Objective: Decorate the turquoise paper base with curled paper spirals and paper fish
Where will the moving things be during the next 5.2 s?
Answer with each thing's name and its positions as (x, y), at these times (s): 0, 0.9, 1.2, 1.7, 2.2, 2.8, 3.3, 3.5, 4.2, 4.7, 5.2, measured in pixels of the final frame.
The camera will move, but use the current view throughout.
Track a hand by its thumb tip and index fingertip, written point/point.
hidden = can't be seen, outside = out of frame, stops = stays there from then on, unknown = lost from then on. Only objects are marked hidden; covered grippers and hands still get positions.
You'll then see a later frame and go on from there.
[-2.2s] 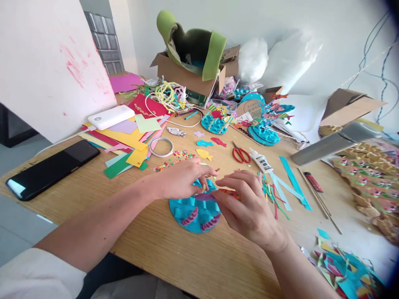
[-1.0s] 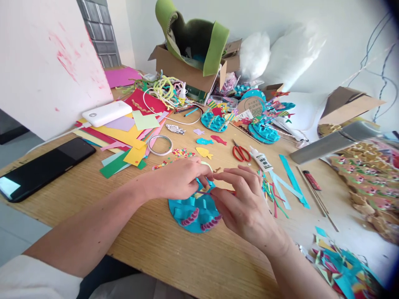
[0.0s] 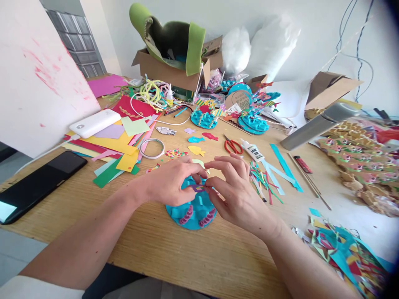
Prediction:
left hand: (193, 187)/(208, 180) (201, 185)/(210, 177) (199, 184)/(209, 177) (199, 184)/(208, 178) (198, 184)/(211, 171) (200, 185)/(213, 166) (198, 186)/(209, 171) (197, 187)/(205, 179) (193, 186)/(201, 180) (196, 190)/(209, 170) (201, 174)/(203, 159)
right hand: (210, 187)/(205, 188) (210, 186)/(206, 187) (210, 187)/(206, 185) (210, 186)/(207, 187) (209, 185)/(203, 181) (208, 187)/(201, 184) (209, 188)/(201, 188) (207, 187)/(202, 189) (205, 188)/(200, 185) (220, 179)/(217, 171) (267, 184)/(265, 178)

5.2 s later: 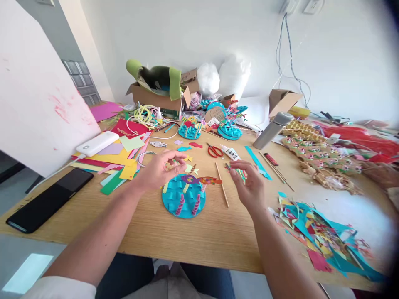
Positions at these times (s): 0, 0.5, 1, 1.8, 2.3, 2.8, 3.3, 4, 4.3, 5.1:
yellow dotted paper fish: (188, 158) (188, 158) (188, 158) (188, 158) (185, 155) (190, 141) (187, 172) (183, 199) (200, 193) (209, 209)
left hand: (186, 168)/(187, 159) (187, 184)/(195, 165) (177, 160)/(176, 151) (147, 149)/(148, 146) (153, 152)/(153, 148) (159, 154)/(158, 152) (173, 166)/(176, 167) (178, 195)/(177, 199) (183, 203)/(180, 196) (204, 210)/(198, 189)
right hand: (231, 170)/(231, 167) (238, 174)/(229, 174) (240, 175)/(230, 174) (192, 160)/(191, 158) (193, 158)/(188, 157) (194, 145)/(195, 145) (197, 179)/(195, 177) (187, 205)/(191, 209) (206, 200)/(209, 204) (221, 213)/(216, 214)

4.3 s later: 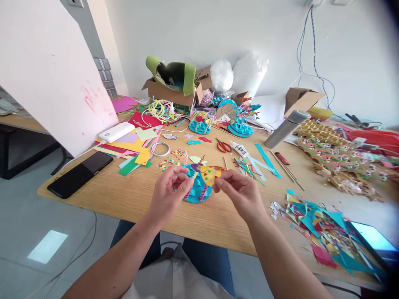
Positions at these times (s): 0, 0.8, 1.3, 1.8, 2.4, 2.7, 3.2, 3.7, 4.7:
yellow dotted paper fish: (209, 175) (216, 192) (211, 196) (206, 186) (207, 190) (205, 193) (207, 188) stops
left hand: (194, 182)/(191, 176) (211, 194)/(206, 176) (209, 190)/(206, 181) (211, 191)/(208, 181) (213, 191)/(209, 184) (213, 192)/(210, 185) (212, 188)/(206, 180) (213, 187)/(209, 185) (212, 187)/(209, 186)
right hand: (214, 181)/(217, 186) (227, 197)/(222, 196) (224, 200)/(218, 199) (214, 190)/(214, 190) (216, 194)/(212, 191) (218, 198)/(210, 194) (216, 191)/(212, 189) (214, 189)/(212, 189) (212, 189)/(208, 185)

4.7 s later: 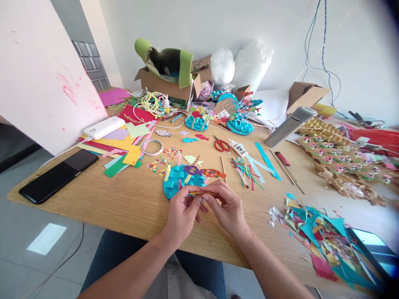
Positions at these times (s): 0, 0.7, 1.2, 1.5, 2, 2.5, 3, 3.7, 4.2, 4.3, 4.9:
left hand: (205, 195)/(202, 192) (206, 196)/(201, 189) (204, 194)/(196, 183) (205, 195)/(197, 184) (203, 197)/(195, 185) (201, 198)/(193, 185) (197, 201)/(189, 182) (151, 189)/(144, 175) (129, 130)/(125, 121) (135, 123)/(130, 115) (147, 132)/(142, 128)
right hand: (205, 196)/(201, 192) (206, 195)/(206, 197) (207, 195)/(204, 192) (206, 196)/(208, 178) (206, 196)/(207, 181) (207, 200)/(206, 184) (216, 197)/(217, 182) (254, 193)/(244, 181) (257, 184)/(248, 177) (256, 182)/(249, 176) (253, 177)/(249, 173)

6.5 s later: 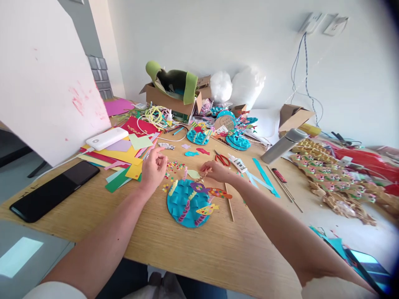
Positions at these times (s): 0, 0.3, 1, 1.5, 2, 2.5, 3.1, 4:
pale green dotted paper fish: (194, 174) (194, 174) (193, 173) (196, 171) (184, 147) (176, 157) (182, 168) (175, 206)
left hand: (166, 158)/(165, 150) (167, 159)/(166, 150) (166, 159)/(165, 151) (167, 160)/(166, 151) (168, 152)/(172, 163) (172, 159)/(170, 165) (178, 167)/(175, 171) (173, 204)/(170, 206)
right hand: (201, 174)/(201, 174) (195, 179)/(196, 172) (194, 180)/(196, 172) (201, 176)/(199, 169) (195, 146)/(190, 148) (183, 159)/(174, 147) (193, 166)/(194, 168) (249, 224)/(247, 217)

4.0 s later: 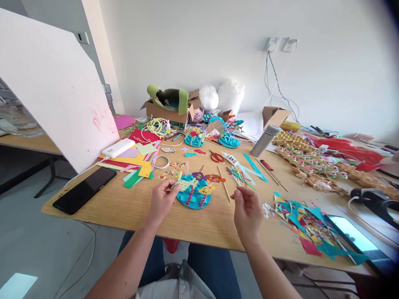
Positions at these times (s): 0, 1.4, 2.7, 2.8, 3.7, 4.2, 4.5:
pale green dotted paper fish: (183, 185) (203, 171) (214, 153) (216, 154) (206, 166) (207, 164) (210, 164)
left hand: (182, 185)/(179, 189) (200, 171)/(198, 174) (203, 144)/(201, 143) (204, 144)/(203, 144) (211, 154)/(212, 158) (209, 150)/(210, 154) (209, 150)/(210, 158)
right hand: (237, 191)/(237, 189) (207, 174)/(207, 169) (221, 156)/(218, 156) (223, 161)/(218, 159) (210, 165)/(210, 167) (214, 165)/(211, 168) (211, 162)/(212, 165)

